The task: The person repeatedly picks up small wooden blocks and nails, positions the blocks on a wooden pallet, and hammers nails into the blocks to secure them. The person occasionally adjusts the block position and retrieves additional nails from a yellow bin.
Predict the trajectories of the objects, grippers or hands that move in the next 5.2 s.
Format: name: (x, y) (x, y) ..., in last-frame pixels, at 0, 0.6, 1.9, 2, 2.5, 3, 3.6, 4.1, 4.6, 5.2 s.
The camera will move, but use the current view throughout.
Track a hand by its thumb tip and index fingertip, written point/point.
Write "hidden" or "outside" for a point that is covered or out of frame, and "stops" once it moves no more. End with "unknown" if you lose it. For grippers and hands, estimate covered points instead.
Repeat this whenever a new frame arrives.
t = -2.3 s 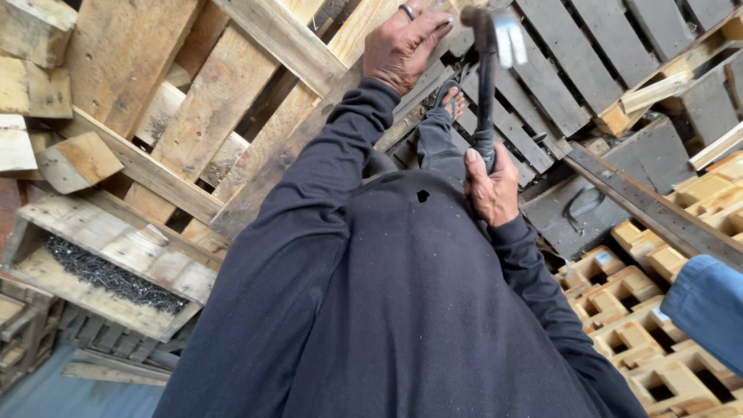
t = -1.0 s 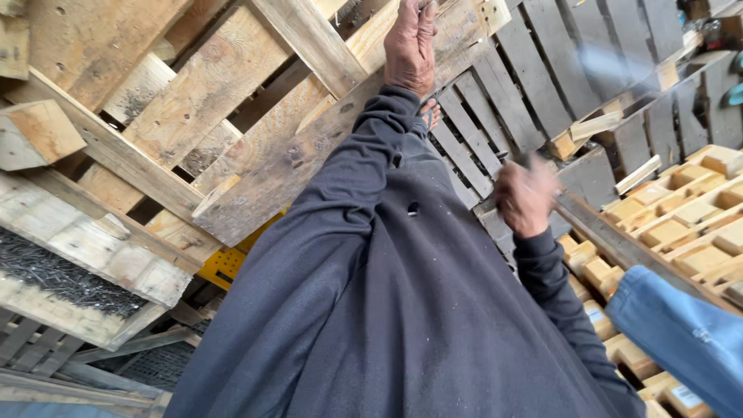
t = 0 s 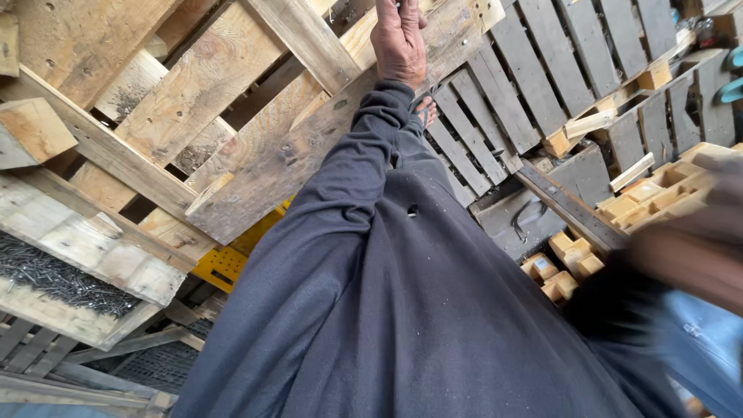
claw hammer with black grip: hidden (458, 126) (465, 154) (466, 157) (473, 152) (553, 181) (528, 188) (562, 203) (640, 238) (458, 129)
handful of steel nails: hidden (407, 30) (384, 74) (382, 77) (377, 72) (372, 67) (363, 58) (357, 59) hidden hidden
left hand: (411, 3)/outside (422, 26)/(414, 6) unknown
right hand: (714, 230)/(714, 204) (459, 171)/(464, 169) (458, 199)/(457, 203) (455, 198)/(453, 202) (460, 198)/(460, 196) (492, 225)/(488, 202) (513, 193)/(506, 199) (521, 184)/(511, 188) (572, 189)/(549, 187) (462, 170)/(460, 177)

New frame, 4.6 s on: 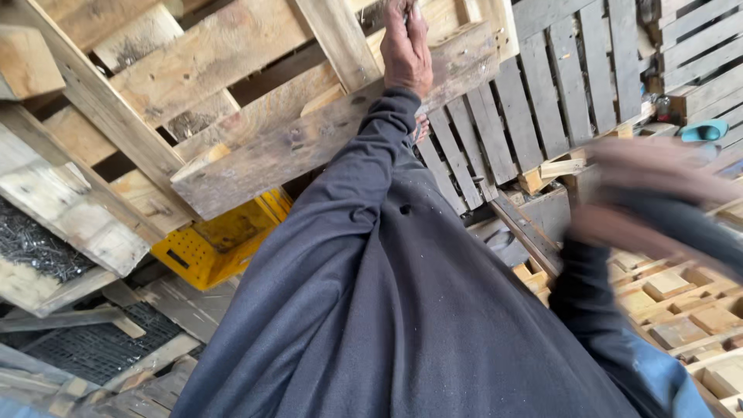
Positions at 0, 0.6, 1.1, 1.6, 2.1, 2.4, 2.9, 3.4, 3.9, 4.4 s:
claw hammer with black grip: (685, 226) (486, 117) (417, 96) (358, 103) hidden hidden hidden hidden hidden hidden
weathered grey wooden plank: (337, 125) (337, 125) (337, 125) (337, 125) (355, 126) (368, 114) (358, 123) (348, 121) (346, 131) (345, 127)
left hand: (416, 14)/outside (419, 10)/(419, 5) (290, 94)/(299, 96) (302, 181)/(246, 136) (343, 165)/(299, 115) (349, 163)/(305, 115) (349, 161)/(308, 121) (342, 149)/(313, 132) (341, 150)/(315, 140) (341, 153)/(313, 138)
right hand: (621, 171)/(589, 172) (482, 159)/(476, 168) (416, 119)/(432, 108) (342, 102)/(344, 101) (364, 159)/(374, 118) (348, 140)/(347, 95) (346, 146)/(341, 114) (346, 139)/(349, 120) unknown

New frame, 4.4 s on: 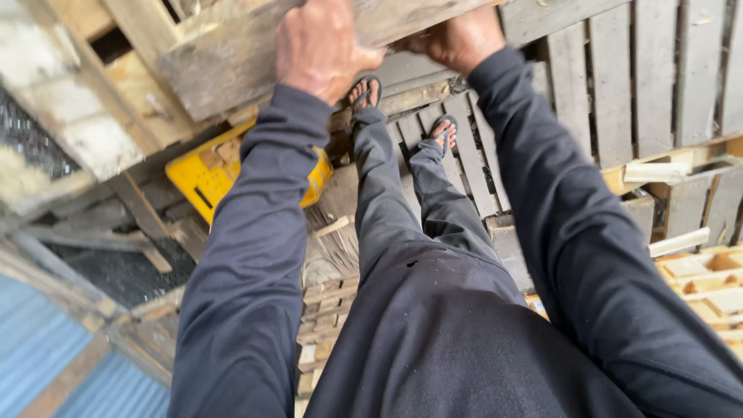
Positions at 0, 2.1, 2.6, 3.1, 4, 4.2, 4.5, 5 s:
claw hammer with black grip: hidden hidden hidden hidden (504, 54) (490, 49) (565, 25) outside
handful of steel nails: hidden (327, 20) outside outside hidden hidden hidden hidden
weathered grey wooden plank: (395, 14) outside stops
left hand: (381, 49)/(341, 11) outside outside outside outside outside outside outside
right hand: (408, 46)/(404, 8) (453, 46)/(457, 61) unknown

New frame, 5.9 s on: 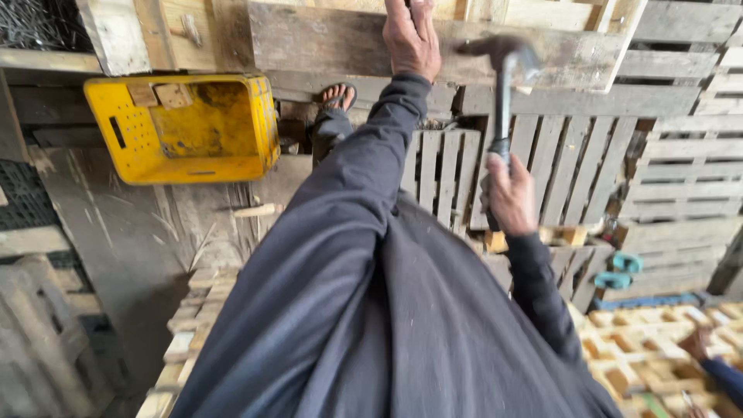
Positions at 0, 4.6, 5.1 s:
claw hammer with black grip: (503, 116) (525, 113) (513, 112)
right hand: (515, 151)/(511, 155) (508, 165)/(500, 173) (492, 153)/(487, 163)

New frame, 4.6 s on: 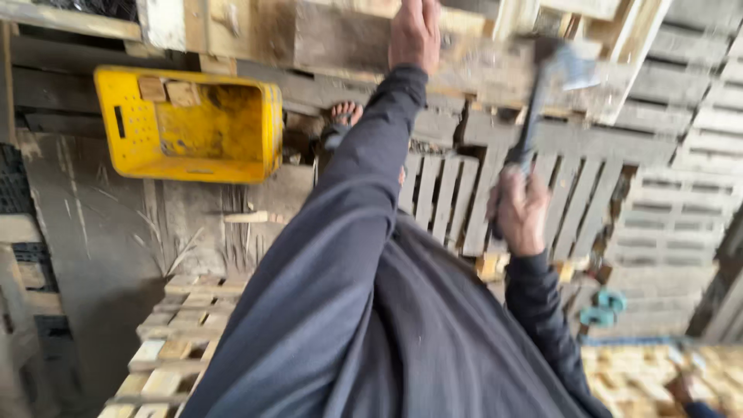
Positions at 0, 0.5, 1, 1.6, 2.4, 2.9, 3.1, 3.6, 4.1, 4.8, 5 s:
claw hammer with black grip: (529, 125) (516, 128) (526, 37) outside hidden hidden hidden hidden hidden hidden hidden
handful of steel nails: hidden hidden hidden hidden hidden hidden hidden hidden (242, 101) (291, 130) (284, 120)
weathered grey wooden plank: (459, 64) (459, 64) (459, 64) (459, 64) (437, 37) (435, 42) (436, 41) (428, 43) (450, 51) (429, 53) (429, 53)
right hand: (511, 174)/(502, 184) (493, 166)/(487, 177) (522, 76)/(530, 55) (372, 139)/(375, 103) (384, 22)/(344, 41) (365, 38)/(353, 35) (399, 17)/(355, 28) (370, 49)/(350, 49) (365, 80)/(367, 55) (493, 46)/(495, 37) (510, 42)/(519, 36)

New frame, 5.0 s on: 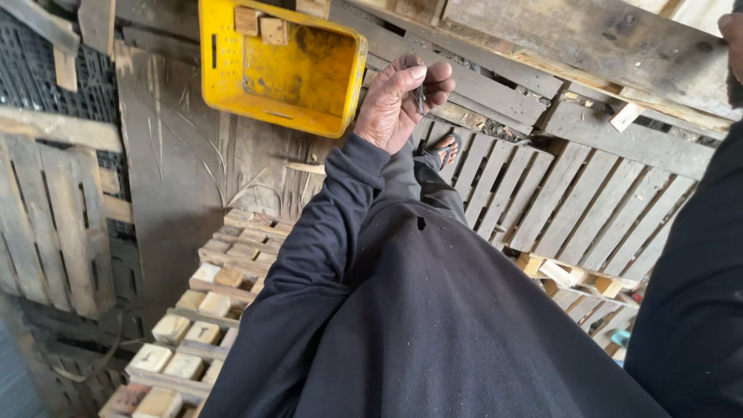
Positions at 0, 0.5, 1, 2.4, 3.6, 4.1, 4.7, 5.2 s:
claw hammer with black grip: hidden hidden (543, 107) (606, 103) (505, 113) (711, 201) outside outside
handful of steel nails: (419, 93) (451, 28) hidden hidden hidden hidden hidden hidden
left hand: (416, 71)/(419, 71) (445, 9)/(462, 17) unknown
right hand: (680, 42)/(694, 36) (697, 33)/(715, 45) (519, 157)/(503, 164) (537, 158)/(528, 144) (490, 150)/(482, 163) (622, 241)/(607, 181) outside outside

